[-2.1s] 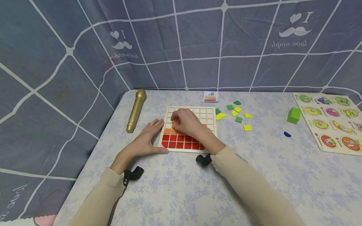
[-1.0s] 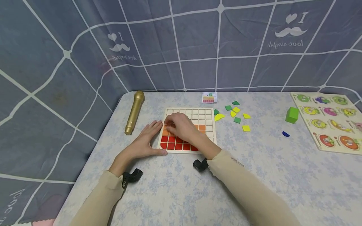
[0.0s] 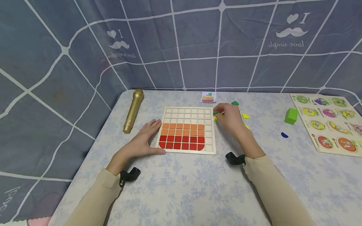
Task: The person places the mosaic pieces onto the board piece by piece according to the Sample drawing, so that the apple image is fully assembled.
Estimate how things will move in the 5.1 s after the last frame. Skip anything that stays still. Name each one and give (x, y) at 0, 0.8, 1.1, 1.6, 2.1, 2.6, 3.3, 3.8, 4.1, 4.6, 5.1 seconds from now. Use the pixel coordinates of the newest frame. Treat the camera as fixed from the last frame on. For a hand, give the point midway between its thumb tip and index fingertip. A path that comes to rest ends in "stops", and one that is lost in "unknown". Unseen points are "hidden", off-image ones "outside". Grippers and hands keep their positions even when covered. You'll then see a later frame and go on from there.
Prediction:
yellow quarter-circle tile: (221, 116) (222, 116) (222, 116) (205, 118) (201, 119) stops
right hand: (214, 112) (218, 116) (219, 116) (204, 117) (200, 119) (199, 121) (199, 121) (210, 114) (215, 116) (214, 119) (214, 121)

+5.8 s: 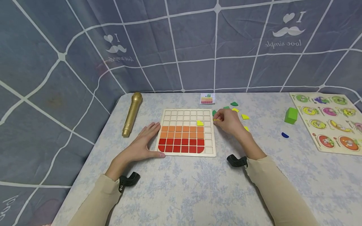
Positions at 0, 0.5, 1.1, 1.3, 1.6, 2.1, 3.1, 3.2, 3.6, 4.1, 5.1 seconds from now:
yellow quarter-circle tile: (215, 121) (205, 121) (185, 122) stops
yellow square tile: (236, 110) (236, 110) (236, 110) (236, 110) (236, 110) (236, 110) (234, 111) (234, 110) (231, 107) (211, 112) (192, 123)
right hand: (213, 120) (202, 115) (184, 118) (184, 119) (185, 120) (201, 114) (234, 110) (234, 111) (232, 105) (211, 109) (193, 124)

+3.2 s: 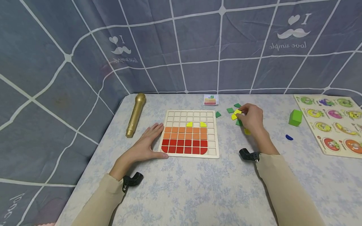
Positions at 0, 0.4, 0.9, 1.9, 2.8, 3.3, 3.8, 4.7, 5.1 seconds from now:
yellow square tile: (238, 112) (235, 109) (215, 113) (196, 124) stops
yellow quarter-circle tile: (234, 117) (234, 117) (234, 117) (234, 117) (234, 117) (234, 118) (234, 119) (232, 114) (230, 109)
right hand: (238, 112) (236, 107) (215, 110) (196, 125) (196, 125) (209, 116) (232, 114) (231, 113) (229, 108)

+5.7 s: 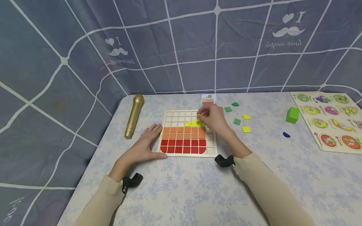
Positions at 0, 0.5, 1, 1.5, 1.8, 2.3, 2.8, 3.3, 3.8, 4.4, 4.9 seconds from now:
yellow quarter-circle tile: (199, 120) (175, 123) (167, 125) stops
yellow quarter-circle tile: (247, 117) (247, 117) (247, 117) (247, 117) (247, 117) (246, 117) (246, 116) (245, 116) (246, 115) (216, 118) (190, 120)
right hand: (196, 115) (173, 120) (166, 121) (170, 123) (184, 122) (221, 116) (243, 113) (242, 116) (241, 115) (220, 113) (186, 115)

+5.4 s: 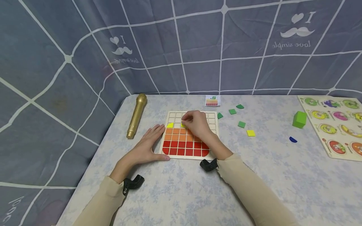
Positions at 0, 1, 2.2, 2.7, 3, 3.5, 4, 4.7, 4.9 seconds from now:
yellow square tile: (251, 133) (251, 133) (251, 134) (250, 134) (248, 133) (234, 130) (199, 124) (178, 124) (177, 124)
right hand: (180, 121) (211, 126) (251, 139) (249, 136) (248, 136) (234, 132) (198, 126) (177, 124) (177, 125)

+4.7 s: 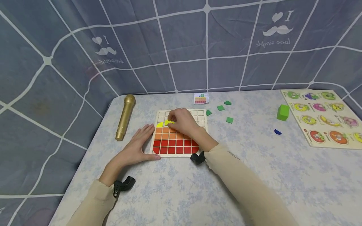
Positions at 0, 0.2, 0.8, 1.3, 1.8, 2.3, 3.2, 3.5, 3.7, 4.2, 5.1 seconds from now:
green square tile: (230, 120) (230, 120) (230, 120) (230, 120) (230, 120) (228, 120) (225, 121) (219, 120) (210, 123) (185, 118) (180, 119)
right hand: (167, 123) (166, 124) (164, 125) (164, 126) (185, 121) (214, 114) (224, 121) (217, 121) (209, 123) (184, 119) (180, 118)

